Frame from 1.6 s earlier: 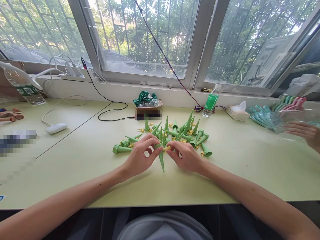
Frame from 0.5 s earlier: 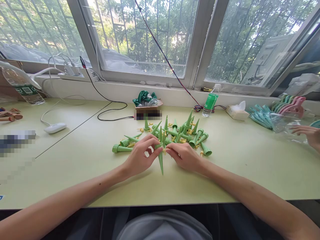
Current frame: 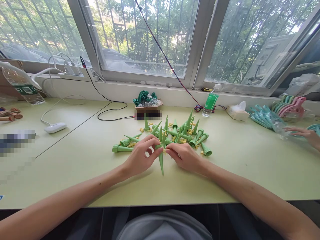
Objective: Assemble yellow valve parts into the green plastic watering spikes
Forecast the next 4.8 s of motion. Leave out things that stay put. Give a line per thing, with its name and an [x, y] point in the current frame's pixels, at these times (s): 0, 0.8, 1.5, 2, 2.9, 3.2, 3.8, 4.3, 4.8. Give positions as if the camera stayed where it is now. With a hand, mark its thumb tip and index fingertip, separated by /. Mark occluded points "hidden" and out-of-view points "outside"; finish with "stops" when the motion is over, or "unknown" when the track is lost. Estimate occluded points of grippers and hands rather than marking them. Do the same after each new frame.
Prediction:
right hand: [167, 151]/[167, 154] [167, 151]/[170, 158] [166, 152]/[169, 157] [167, 152]/[174, 159] [165, 153]/[174, 160] [165, 154]/[174, 160] [165, 154]/[174, 160] [165, 155]/[173, 161] [165, 155]/[171, 160]

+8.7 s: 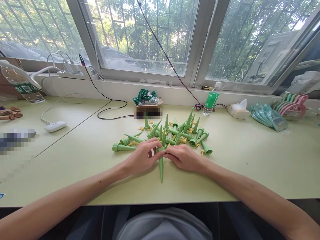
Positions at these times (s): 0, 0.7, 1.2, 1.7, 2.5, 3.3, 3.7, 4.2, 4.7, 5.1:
green plastic watering spike: [161, 163] [160, 159] [161, 156] [161, 158] [159, 158] [158, 156] [158, 156] [158, 156] [158, 157] [159, 159]
left hand: [164, 151]/[162, 153] [163, 147]/[161, 148] [161, 145]/[159, 148] [162, 149]/[159, 150] [161, 146]/[159, 145] [160, 145]/[157, 144] [160, 145]/[157, 143] [160, 146]/[158, 144] stops
right hand: [165, 155]/[168, 159] [166, 153]/[165, 153] [170, 149]/[167, 150] [170, 149]/[170, 155] [168, 152]/[173, 158] [168, 150]/[166, 151] [167, 151]/[166, 151] [167, 151]/[166, 151] [168, 151]/[167, 152] [168, 152]/[169, 156]

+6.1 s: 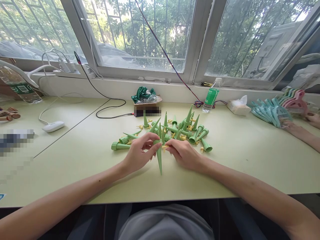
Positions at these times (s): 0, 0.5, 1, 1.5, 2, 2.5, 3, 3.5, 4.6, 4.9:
green plastic watering spike: [159, 155] [159, 156] [158, 148] [163, 154] [179, 144] [171, 146] [168, 146] [166, 146] stops
left hand: [161, 144]/[158, 142] [161, 143]/[158, 143] [160, 138]/[157, 139] [165, 146]/[163, 148] [164, 149]/[161, 156] [164, 150]/[159, 158] [164, 153]/[158, 161] [153, 141]/[154, 141] [144, 141]/[148, 141] [146, 140]/[150, 138]
right hand: [167, 147]/[166, 150] [167, 148]/[167, 152] [165, 155]/[162, 149] [167, 158]/[162, 159] [182, 139]/[187, 148] [172, 145]/[173, 149] [169, 143]/[171, 146] [168, 143]/[167, 137] [169, 148]/[166, 147] [164, 159]/[162, 157]

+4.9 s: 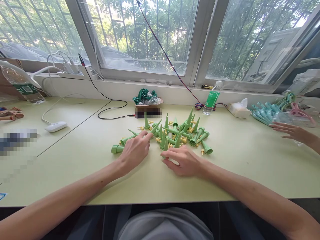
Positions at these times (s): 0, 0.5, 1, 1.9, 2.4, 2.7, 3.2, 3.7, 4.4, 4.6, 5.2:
green plastic watering spike: [137, 135] [152, 145] [159, 157] [164, 150] [162, 151] [162, 151] [162, 153] stops
left hand: [147, 141]/[151, 140] [158, 147]/[159, 140] [160, 160]/[165, 155] [160, 161]/[167, 150] [164, 153]/[162, 151] [164, 151]/[161, 153] [164, 153]/[161, 154] [165, 157]/[157, 161] [164, 157]/[157, 161] [165, 157]/[159, 160] [167, 161]/[158, 163]
right hand: [165, 160]/[163, 159] [166, 155]/[163, 152] [165, 160]/[161, 152] [165, 159]/[167, 152] [161, 162]/[165, 157] [161, 164]/[165, 156] [163, 160]/[166, 157] [167, 156]/[168, 156] [165, 155]/[170, 161] [165, 155]/[168, 158] [165, 155]/[165, 152]

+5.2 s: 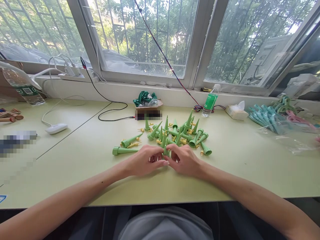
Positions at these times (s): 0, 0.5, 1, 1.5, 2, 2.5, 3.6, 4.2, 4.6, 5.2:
left hand: [167, 162]/[159, 164] [145, 133]/[152, 130] [142, 139]/[153, 132] [145, 139]/[153, 138] [148, 137]/[148, 140] [147, 139]/[157, 134] [149, 139]/[157, 137] [150, 139]/[152, 141] [149, 138]/[150, 140] [144, 139]/[151, 139]

